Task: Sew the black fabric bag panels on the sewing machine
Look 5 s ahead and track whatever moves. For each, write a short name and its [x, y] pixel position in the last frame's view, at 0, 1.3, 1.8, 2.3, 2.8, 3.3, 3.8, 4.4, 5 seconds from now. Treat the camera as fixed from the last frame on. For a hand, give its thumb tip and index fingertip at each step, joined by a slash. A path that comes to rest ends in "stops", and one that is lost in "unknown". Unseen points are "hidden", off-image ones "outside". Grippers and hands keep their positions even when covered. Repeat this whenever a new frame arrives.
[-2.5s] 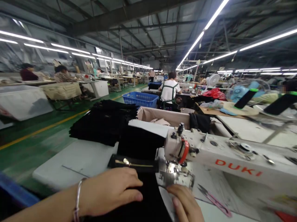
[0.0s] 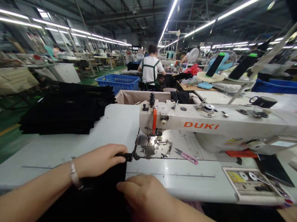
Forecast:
black zippered fabric bag panel: [97, 194] [120, 150] [120, 148] [121, 149] [123, 150] [125, 148] [124, 150] [122, 145] [127, 141]
left hand: [129, 154]/[128, 157] [144, 146]/[150, 143] [144, 175]/[148, 146] unknown
right hand: [126, 192]/[117, 186] [150, 155]/[147, 158] [150, 157]/[146, 158] [166, 163]/[155, 158] [156, 165]/[158, 167] [150, 183]/[146, 181] [151, 185]/[149, 190] [150, 181]/[148, 180] [154, 173]/[152, 174]

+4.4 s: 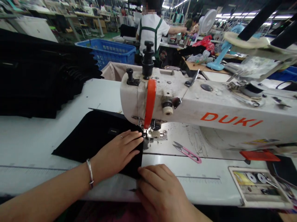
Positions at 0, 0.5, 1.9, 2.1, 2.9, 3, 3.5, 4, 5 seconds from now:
black zippered fabric bag panel: [102, 138] [108, 133] [111, 107] [111, 107] [98, 172] [104, 175] [106, 175] [106, 170] [106, 176]
left hand: [140, 148]/[146, 140] [132, 166]/[138, 164] unknown
right hand: [138, 187]/[136, 186] [145, 176]/[142, 177] [146, 147]/[142, 137] [146, 147]/[143, 138] [158, 138]/[155, 138] [156, 139]/[153, 138] [148, 148]/[140, 142] [140, 211]/outside outside

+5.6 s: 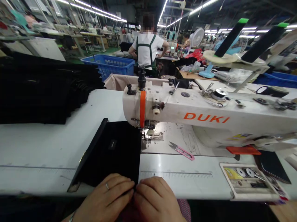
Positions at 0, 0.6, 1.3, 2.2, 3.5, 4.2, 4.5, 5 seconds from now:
black zippered fabric bag panel: [111, 153] [117, 133] [119, 116] [117, 112] [105, 159] [111, 132] [113, 125] [114, 116]
left hand: [128, 200]/[136, 195] [131, 163]/[139, 164] [135, 136]/[140, 138] [133, 129]/[136, 128] [133, 185]/[142, 169] [136, 153]/[140, 149] [137, 142]/[141, 141] [132, 136]/[135, 137]
right hand: [136, 199]/[133, 195] [141, 167]/[136, 162] [144, 145]/[141, 142] [153, 141]/[151, 141] [146, 178]/[148, 187] [143, 158]/[138, 150] [144, 149]/[140, 140] [152, 137]/[155, 143]

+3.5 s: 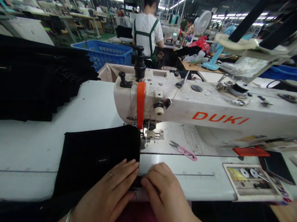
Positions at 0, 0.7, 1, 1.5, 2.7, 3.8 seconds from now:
black zippered fabric bag panel: [98, 162] [106, 131] [107, 122] [108, 112] [107, 117] hidden
left hand: [130, 191]/[141, 172] [134, 154]/[139, 149] [134, 141]/[140, 139] [129, 135]/[133, 136] [136, 131]/[138, 134] unknown
right hand: [145, 181]/[147, 192] [141, 159]/[135, 150] [143, 148]/[139, 139] [152, 136]/[154, 142] [146, 138]/[142, 139] [149, 138]/[144, 138]

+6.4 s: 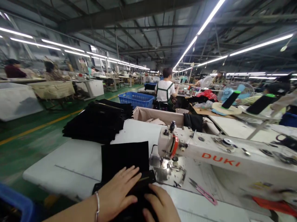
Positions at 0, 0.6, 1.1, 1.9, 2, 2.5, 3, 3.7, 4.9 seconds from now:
black zippered fabric bag panel: [125, 176] [126, 189] [136, 218] [131, 220] [127, 221] [131, 187] [134, 160] [138, 167] [136, 170]
left hand: [135, 198]/[143, 176] [139, 185]/[140, 186] [137, 191]/[138, 182] [133, 185]/[134, 180] [133, 185]/[134, 183] [156, 161]/[154, 161] [160, 156]/[159, 155] [159, 168]/[162, 166] [159, 170]/[163, 167]
right hand: [149, 208]/[146, 197] [156, 206]/[156, 201] [155, 207]/[157, 207] [150, 212]/[154, 211] [146, 219]/[145, 214] [151, 184]/[150, 184] [159, 174]/[158, 175] [161, 179]/[160, 182] [162, 181]/[160, 184]

